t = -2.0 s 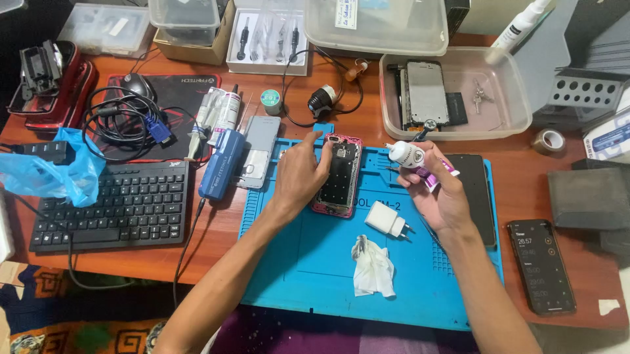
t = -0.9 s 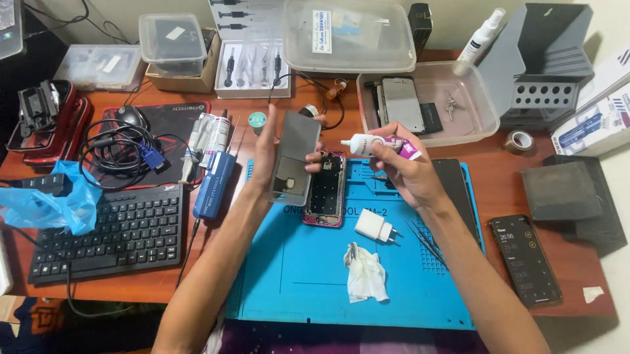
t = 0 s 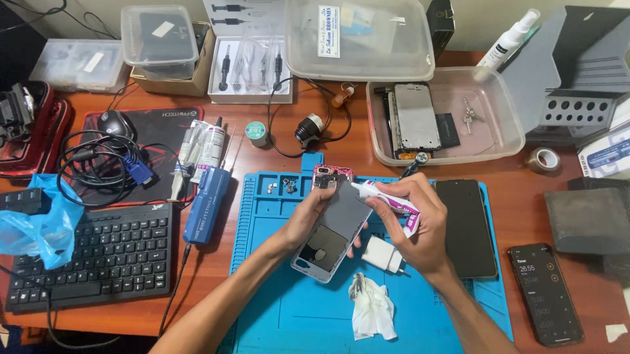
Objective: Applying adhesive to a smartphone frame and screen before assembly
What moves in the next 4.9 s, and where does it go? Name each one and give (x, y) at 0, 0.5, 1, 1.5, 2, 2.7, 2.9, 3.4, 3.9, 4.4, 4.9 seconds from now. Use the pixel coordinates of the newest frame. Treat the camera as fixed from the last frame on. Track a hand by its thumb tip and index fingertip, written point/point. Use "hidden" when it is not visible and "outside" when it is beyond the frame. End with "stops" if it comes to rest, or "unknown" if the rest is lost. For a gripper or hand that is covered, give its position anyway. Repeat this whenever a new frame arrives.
grey phone back cover: (333, 231) (333, 235) (335, 237) (334, 235) (334, 235) (332, 233) (332, 232) (330, 228) (328, 224) stops
left hand: (339, 190)/(368, 209) (338, 196)/(368, 211) (345, 194)/(372, 217) (344, 193)/(374, 218) (341, 194)/(371, 218) (336, 191)/(370, 209) (330, 189)/(367, 209) (327, 181)/(368, 198) (325, 179)/(368, 185) (319, 177)/(365, 189) (318, 176)/(364, 189)

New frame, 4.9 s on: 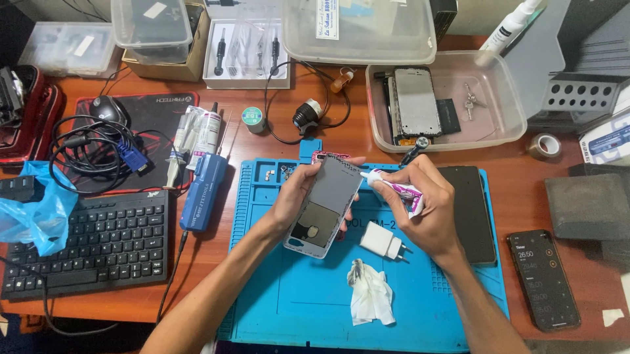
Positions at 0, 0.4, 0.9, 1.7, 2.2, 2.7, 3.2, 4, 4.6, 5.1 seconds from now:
grey phone back cover: (324, 206) (324, 205) (323, 203) (324, 202) (323, 201) (322, 200) (321, 198) stops
white and purple glue tube: (395, 188) (397, 187) (395, 188) (391, 192) (388, 193) (385, 197) (380, 199) (374, 203) (372, 206) (371, 207)
left hand: (316, 161)/(363, 175) (317, 158)/(363, 175) (317, 159)/(360, 170) (316, 159)/(359, 170) (316, 160)/(357, 152) (314, 158)/(356, 155) (314, 156)/(351, 157) (313, 149)/(351, 152) (309, 151)/(348, 152) (305, 151)/(344, 139)
right hand: (380, 182)/(383, 178) (381, 180)/(387, 177) (379, 182)/(384, 180) (375, 187)/(379, 185) (373, 187)/(377, 185) (370, 190)/(372, 189) (366, 195)/(368, 192) (363, 199)/(363, 197) (359, 204)/(360, 200) (359, 207)/(358, 203)

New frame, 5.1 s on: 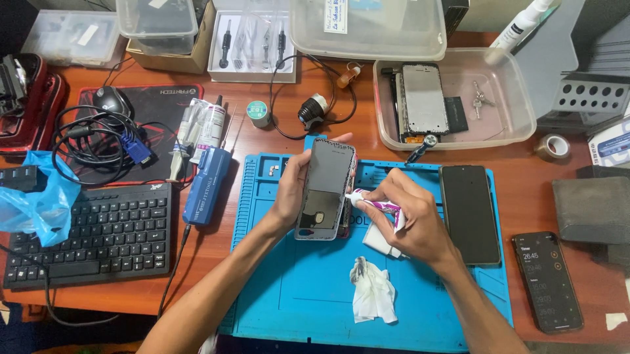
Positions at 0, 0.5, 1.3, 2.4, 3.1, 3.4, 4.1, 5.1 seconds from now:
grey phone back cover: (325, 190) (324, 188) (320, 184) (313, 179) (308, 175) (307, 174) (307, 176) (312, 178)
white and purple glue tube: (377, 205) (375, 206) (372, 212) (368, 217) (367, 219) (366, 220) (363, 224) (357, 228)
left hand: (311, 147)/(352, 135) (309, 146)/(348, 132) (299, 145)/(339, 129) (284, 144)/(320, 120) (276, 142)/(314, 117) (277, 143)/(314, 117) (276, 141)/(312, 115) (281, 143)/(317, 120)
right hand: (365, 204)/(364, 200) (365, 205)/(364, 201) (360, 210)/(361, 207) (357, 216)/(355, 213) (354, 218)/(352, 216) (353, 220)/(352, 218) (351, 224)/(352, 223) (343, 228)/(345, 228)

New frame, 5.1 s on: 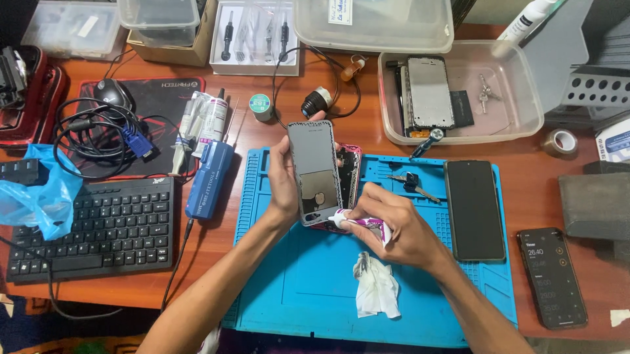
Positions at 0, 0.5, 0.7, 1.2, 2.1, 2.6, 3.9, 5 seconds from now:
grey phone back cover: (315, 172) (318, 175) (318, 175) (320, 177) (323, 180) (327, 182) (331, 186) (340, 195)
white and purple glue tube: (360, 223) (356, 226) (355, 226) (353, 230) (349, 234) (348, 233) (351, 226) (359, 218)
left hand: (284, 137)/(321, 113) (287, 139)/(324, 115) (290, 138)/(326, 115) (292, 140)/(326, 116) (296, 143)/(332, 120) (301, 145)/(336, 122) (310, 144)/(350, 146) (318, 157)/(363, 149)
right hand: (346, 223)/(348, 223) (343, 226)/(343, 225) (342, 227)/(343, 226) (340, 231)/(338, 230) (333, 236)/(334, 235) (334, 235)/(333, 233) (336, 225)/(335, 223) (346, 217)/(344, 214)

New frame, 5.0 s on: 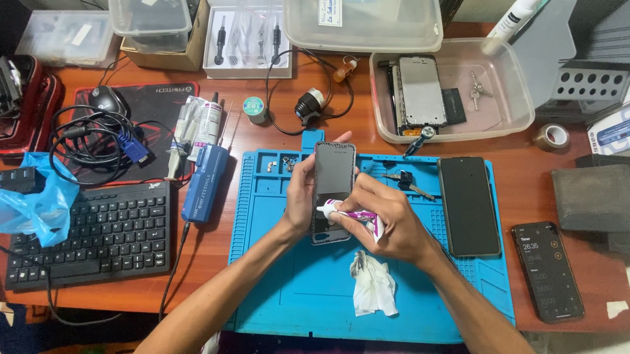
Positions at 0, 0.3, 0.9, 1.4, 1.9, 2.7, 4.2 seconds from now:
grey phone back cover: (333, 193) (335, 194) (335, 201) (334, 201) (335, 202) (341, 210) (340, 210)
white and purple glue tube: (352, 215) (355, 210) (411, 168) (395, 160) (396, 166) (390, 172) (382, 179)
left hand: (310, 156)/(355, 147) (311, 153)/(351, 154) (330, 152)/(368, 154) (327, 152)/(366, 160) (329, 155)/(365, 166) (339, 166)/(372, 179) (343, 171)/(373, 179)
right hand: (339, 214)/(337, 211) (340, 210)/(341, 207) (431, 168)/(405, 156) (410, 181)/(395, 135) (386, 174)/(392, 149) (380, 175)/(381, 160) (377, 181)/(377, 168)

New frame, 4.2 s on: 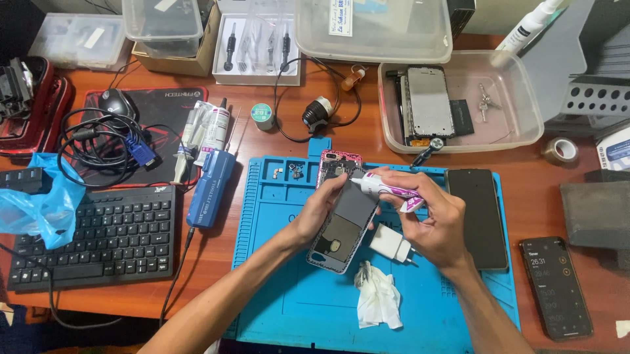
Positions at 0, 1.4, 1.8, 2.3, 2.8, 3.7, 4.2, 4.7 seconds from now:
white and purple glue tube: (390, 191) (382, 196) (381, 199) (378, 201) (376, 205) (371, 209) (369, 210) (366, 214)
left hand: (350, 182)/(379, 190) (344, 173)/(380, 168) (342, 170)/(379, 165) (343, 169)/(378, 164) (344, 168)/(378, 167) (344, 164)/(376, 166) stops
right hand: (385, 193)/(385, 180) (379, 197)/(376, 186) (375, 201)/(374, 190) (372, 204)/(370, 191) (372, 208)/(368, 196) (368, 213)/(362, 200) (365, 216)/(360, 203) (360, 219)/(354, 208)

